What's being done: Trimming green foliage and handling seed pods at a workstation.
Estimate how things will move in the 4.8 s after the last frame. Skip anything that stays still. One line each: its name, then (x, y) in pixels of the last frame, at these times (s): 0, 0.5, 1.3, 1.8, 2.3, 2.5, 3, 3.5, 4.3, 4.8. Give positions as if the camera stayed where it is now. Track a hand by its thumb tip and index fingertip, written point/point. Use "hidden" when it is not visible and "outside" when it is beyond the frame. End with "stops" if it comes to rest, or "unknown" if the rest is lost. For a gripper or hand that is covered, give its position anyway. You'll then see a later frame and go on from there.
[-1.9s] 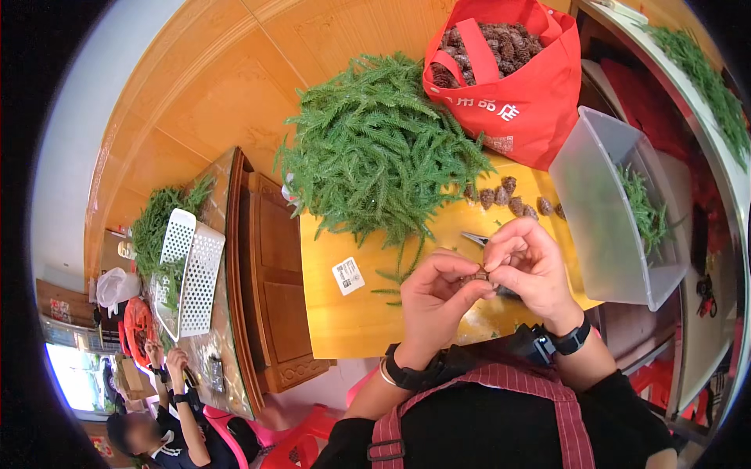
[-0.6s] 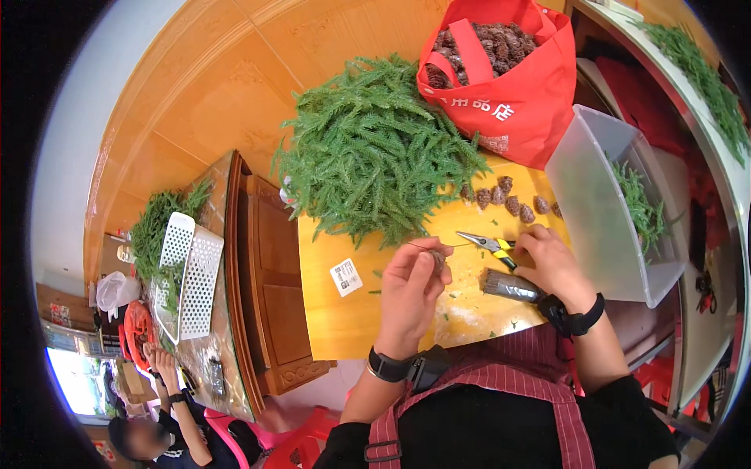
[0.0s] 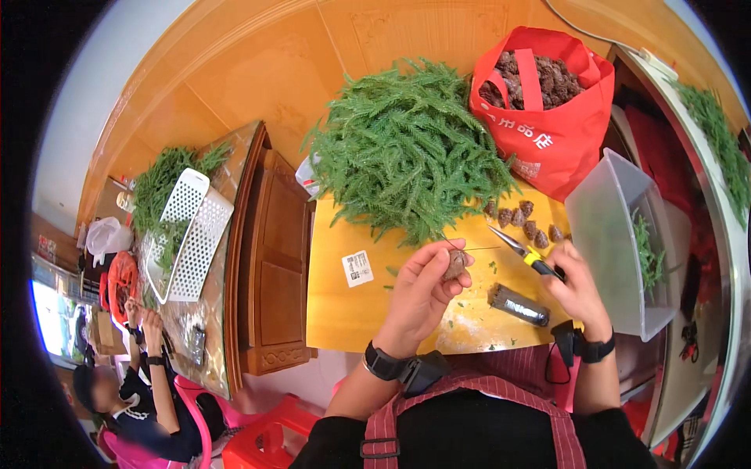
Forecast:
small brown pine cone with wire: (454, 264) (464, 271) (470, 276) (473, 262) (472, 264) (469, 261) (455, 255) (469, 273) (515, 282) (543, 237)
yellow and black needle-nose pliers: (529, 257) (526, 281) (527, 282) (523, 286) (525, 285) (525, 283) (532, 265) (511, 248) stops
green fir sprig: (409, 281) (409, 281) (409, 281) (409, 281) (409, 281) (409, 281) (409, 281) (409, 281) (440, 277) (488, 242)
left hand: (439, 251)/(458, 242) (449, 255)/(467, 252) (459, 265)/(467, 259) (469, 269)/(467, 256) (474, 272)/(468, 252) (478, 272)/(467, 254) (461, 262)/(448, 243) (470, 284)/(461, 264) (442, 297)/(436, 281) (467, 248)/(468, 222)
right hand: (548, 283)/(553, 272) (537, 304)/(550, 298) (538, 302)/(554, 298) (521, 308)/(538, 306) (524, 306)/(541, 306) (523, 305)/(543, 307) (540, 289)/(553, 291) (518, 287)/(517, 269) (519, 280)/(509, 270) (544, 246)/(539, 218)

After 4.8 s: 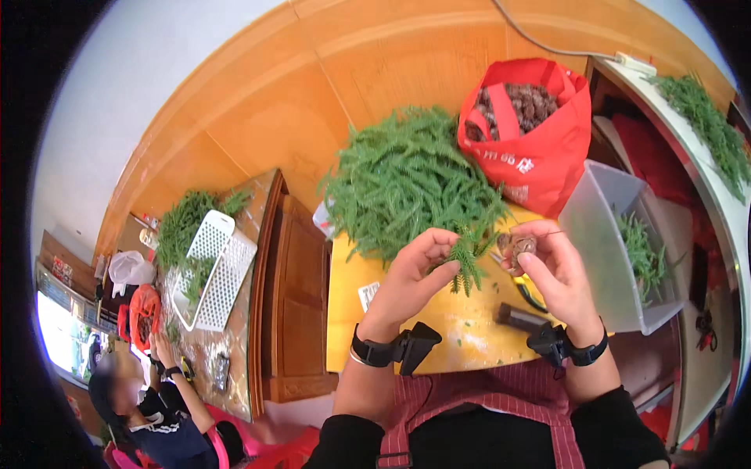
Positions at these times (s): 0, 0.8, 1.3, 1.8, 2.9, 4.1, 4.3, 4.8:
small brown pine cone with wire: (522, 249) (473, 235) (462, 213) (464, 214) (466, 190) (463, 190) (469, 201) (475, 271)
green fir sprig: (465, 254) (455, 174) (434, 166) (435, 165) (451, 165) (447, 163) (455, 171) (462, 257)
left hand: (458, 266)/(457, 244) (443, 196)/(443, 175) (426, 185)/(428, 169) (422, 188)/(422, 171) (444, 194)/(444, 180) (445, 195)/(440, 184) (455, 205)/(451, 190) (460, 276)/(457, 265)
right hand: (523, 256)/(517, 232) (474, 251)/(467, 227) (464, 222)/(449, 185) (467, 222)/(455, 187) (466, 200)/(477, 181) (470, 201)/(473, 185) (473, 207)/(476, 189) (484, 277)/(463, 243)

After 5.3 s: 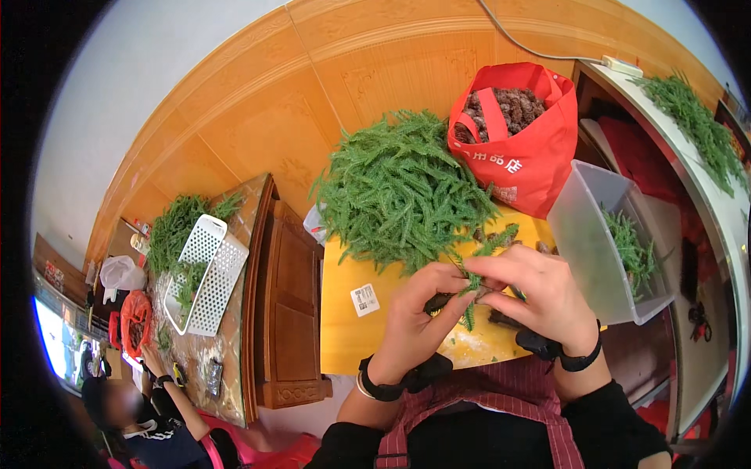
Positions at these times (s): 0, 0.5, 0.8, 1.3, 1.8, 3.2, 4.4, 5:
green fir sprig: (473, 279) (476, 285) (477, 289) (478, 293) (481, 293) (479, 307) (481, 313) (483, 314)
left hand: (466, 299)/(462, 288) (472, 301)/(466, 289) (474, 307)/(469, 291) (478, 309)/(470, 293) (478, 310)/(475, 293) (476, 326)/(468, 305) (479, 324)/(481, 307) (475, 323)/(485, 307)
right hand: (488, 297)/(478, 271) (488, 303)/(483, 276) (488, 300)/(488, 280) (492, 297)/(495, 282) (494, 304)/(488, 280) (495, 305)/(495, 294) (499, 307)/(497, 287) (498, 307)/(501, 297)

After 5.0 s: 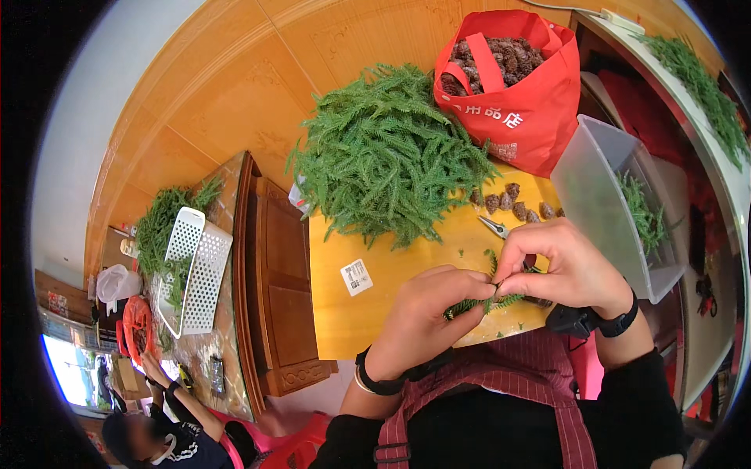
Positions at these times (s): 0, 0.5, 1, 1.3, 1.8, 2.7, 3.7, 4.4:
yellow and black needle-nose pliers: (502, 232) (502, 232) (502, 232) (502, 232) (507, 235) (539, 288) (506, 309) (512, 281)
green fir sprig: (485, 300) (488, 275) (479, 265) (482, 265) (467, 281) (439, 313) (427, 347) (432, 308)
left hand: (476, 309)/(487, 292) (479, 290)/(478, 276) (483, 274)/(466, 249) (484, 282)/(470, 253) (465, 290)/(451, 261) (427, 325)/(428, 300) (418, 358)/(432, 330) (427, 323)/(430, 296)
right hand: (502, 293)/(505, 281) (496, 272)/(505, 263) (499, 259)/(509, 252) (502, 277)/(499, 246) (526, 268)/(530, 251) (544, 306)/(548, 302) (528, 303)/(543, 296) (531, 288)/(546, 280)

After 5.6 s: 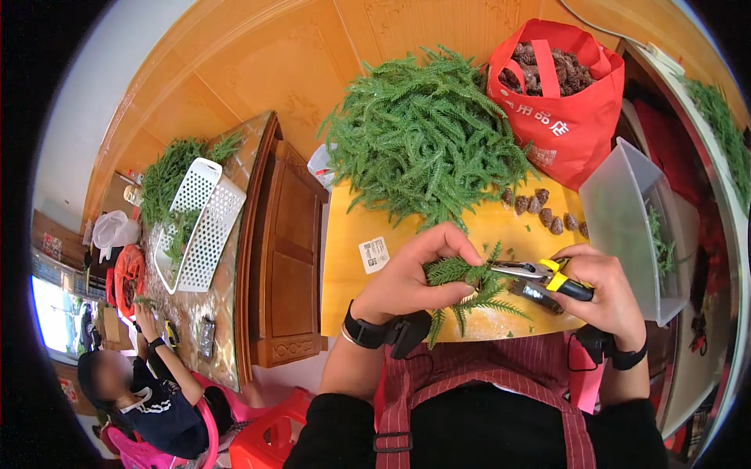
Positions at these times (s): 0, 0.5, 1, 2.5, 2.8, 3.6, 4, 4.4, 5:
yellow and black needle-nose pliers: (548, 276) (547, 280) (549, 276) (550, 261) (549, 266) (550, 273) (553, 267) (552, 278) (546, 273)
green fir sprig: (472, 283) (472, 296) (473, 286) (481, 263) (480, 272) (481, 260) (483, 276) (478, 290) (474, 268)
left hand: (467, 297)/(472, 262) (465, 309)/(472, 274) (471, 297)/(476, 266) (479, 271)/(483, 249) (478, 283)/(479, 254) (481, 273)/(476, 253) (482, 285)/(480, 258) (482, 298)/(480, 268) (484, 263)/(479, 252)

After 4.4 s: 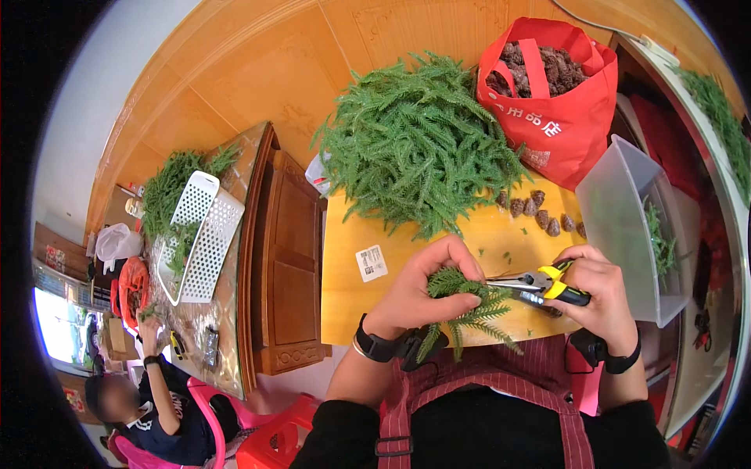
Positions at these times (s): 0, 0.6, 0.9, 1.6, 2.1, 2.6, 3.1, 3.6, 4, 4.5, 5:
yellow and black needle-nose pliers: (546, 283) (540, 277) (540, 281) (540, 276) (538, 284) (537, 274) (538, 284) (536, 274) (539, 273) (537, 268) (530, 278)
green fir sprig: (468, 298) (465, 276) (460, 298) (466, 279) (457, 300) (461, 277) (452, 299) (458, 276) (455, 291) (461, 274) (468, 274)
left hand: (473, 306)/(470, 277) (475, 271)/(469, 260) (478, 290)/(477, 280) (478, 273)/(477, 261) (480, 288)/(482, 280) (475, 267)/(474, 257) (478, 281)/(478, 275) (469, 265)/(472, 252) (476, 278)/(478, 265) (477, 263)/(479, 255) (477, 259)/(482, 248)
right hand: (547, 304)/(566, 289) (545, 309)/(568, 298) (543, 305)/(564, 291) (543, 308)/(564, 296) (540, 304)/(557, 291) (540, 305)/(562, 297) (539, 310)/(557, 293) (540, 306)/(563, 298) (540, 301)/(552, 286) (539, 298)/(556, 286) (526, 309)/(548, 309)

